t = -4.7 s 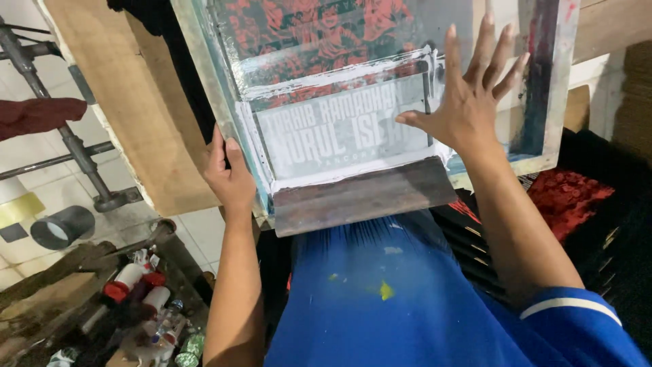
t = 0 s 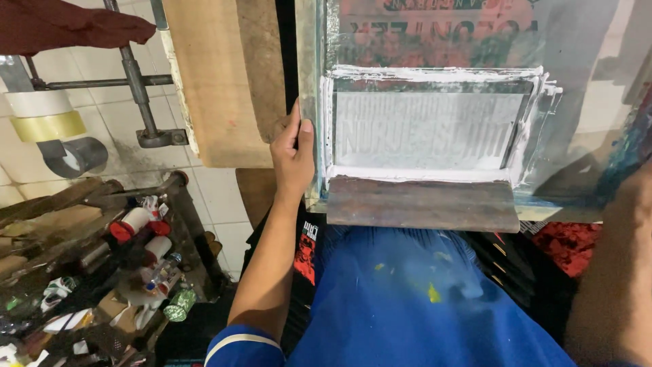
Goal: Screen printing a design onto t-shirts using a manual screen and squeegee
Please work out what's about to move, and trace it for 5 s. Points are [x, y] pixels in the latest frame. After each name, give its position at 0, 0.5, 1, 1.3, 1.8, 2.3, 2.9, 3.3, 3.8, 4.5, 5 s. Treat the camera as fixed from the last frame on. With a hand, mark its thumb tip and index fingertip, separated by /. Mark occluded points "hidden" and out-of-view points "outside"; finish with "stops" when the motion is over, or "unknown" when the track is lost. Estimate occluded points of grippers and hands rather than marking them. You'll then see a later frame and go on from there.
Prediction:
screen printing frame: [489, 69] [485, 71] [485, 70] [484, 67] [481, 65] [484, 63] [475, 61] [476, 61] [481, 61] [479, 62] [492, 62]
left hand: [304, 124]/[296, 102] [303, 126]/[293, 99] [304, 126]/[294, 103] [301, 124]/[290, 101] [300, 126]/[288, 103] [300, 125]/[284, 102] [297, 124]/[281, 102] [298, 125]/[281, 103] [302, 122]/[287, 99] [302, 123]/[285, 102] [305, 113]/[294, 88]

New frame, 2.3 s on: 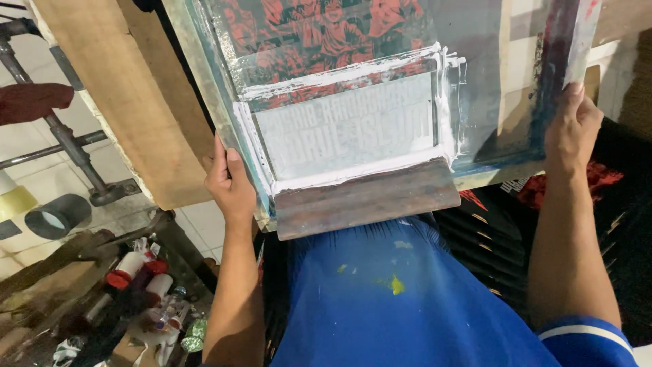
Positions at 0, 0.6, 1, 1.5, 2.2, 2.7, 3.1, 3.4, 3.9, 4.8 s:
left hand: [231, 154]/[213, 135] [230, 153]/[212, 135] [231, 154]/[212, 136] [232, 151]/[214, 132] [232, 152]/[214, 134] [232, 143]/[216, 120] stops
right hand: [578, 84]/[567, 119] [469, 84]/[541, 22] [386, 94]/[446, 6] [475, 57]/[467, 56] [425, 89]/[489, 7] [553, 152]/[527, 126] [510, 146]/[504, 147] [506, 149]/[505, 150] [504, 152]/[502, 147] [498, 152]/[499, 145]

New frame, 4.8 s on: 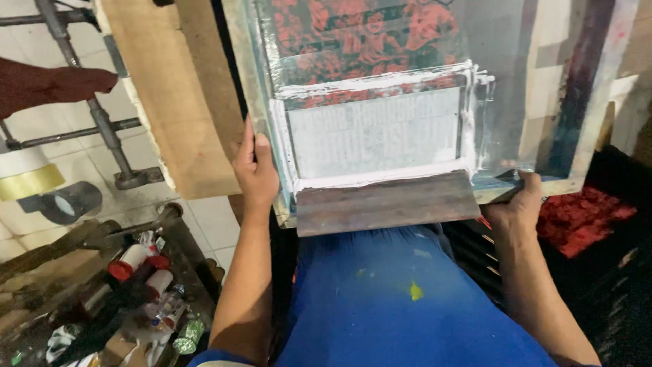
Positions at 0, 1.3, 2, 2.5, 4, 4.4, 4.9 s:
right hand: [514, 172]/[515, 165] [516, 172]/[517, 167] [517, 172]/[514, 165] [517, 172]/[513, 163] [547, 176]/[515, 150] [548, 176]/[520, 154] [548, 176]/[521, 153]

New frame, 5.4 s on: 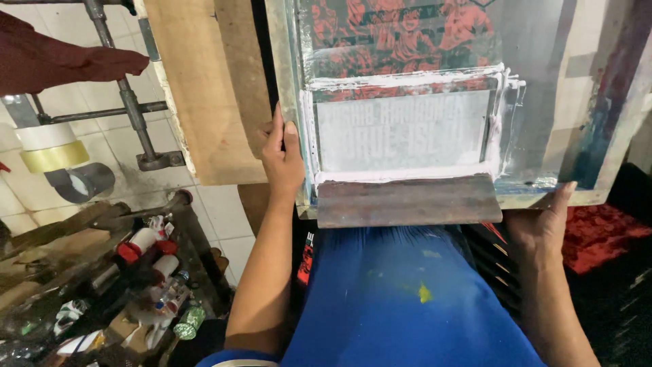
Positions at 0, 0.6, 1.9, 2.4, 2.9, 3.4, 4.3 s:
screen printing frame: [454, 67] [453, 73] [439, 77] [447, 73] [436, 76] [438, 75] [454, 69]
wooden squeegee: [407, 202] [407, 202] [413, 143] [410, 157] [414, 156] [419, 98] [406, 207]
right hand: [575, 181]/[539, 159] [597, 197]/[641, 210] [405, 142]/[404, 148] [401, 160]/[392, 156] [399, 155]/[399, 158] [424, 103]/[408, 101] [401, 217]/[394, 203]

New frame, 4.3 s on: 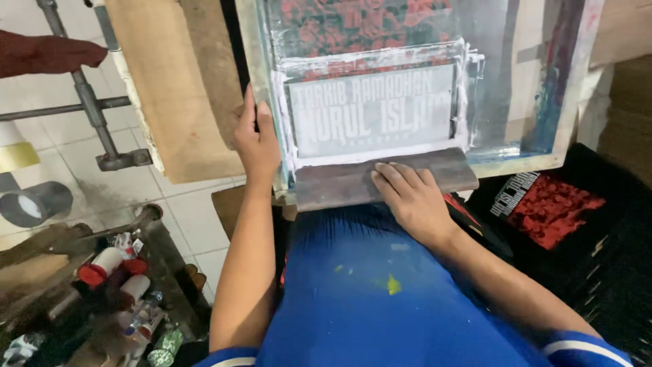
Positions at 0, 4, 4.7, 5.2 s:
screen printing frame: [420, 45] [454, 4] [447, 1] outside
wooden squeegee: [385, 180] [405, 145] stops
left hand: [264, 111]/[250, 91] [280, 86]/[272, 69] [282, 79]/[269, 58] [284, 80]/[268, 57]

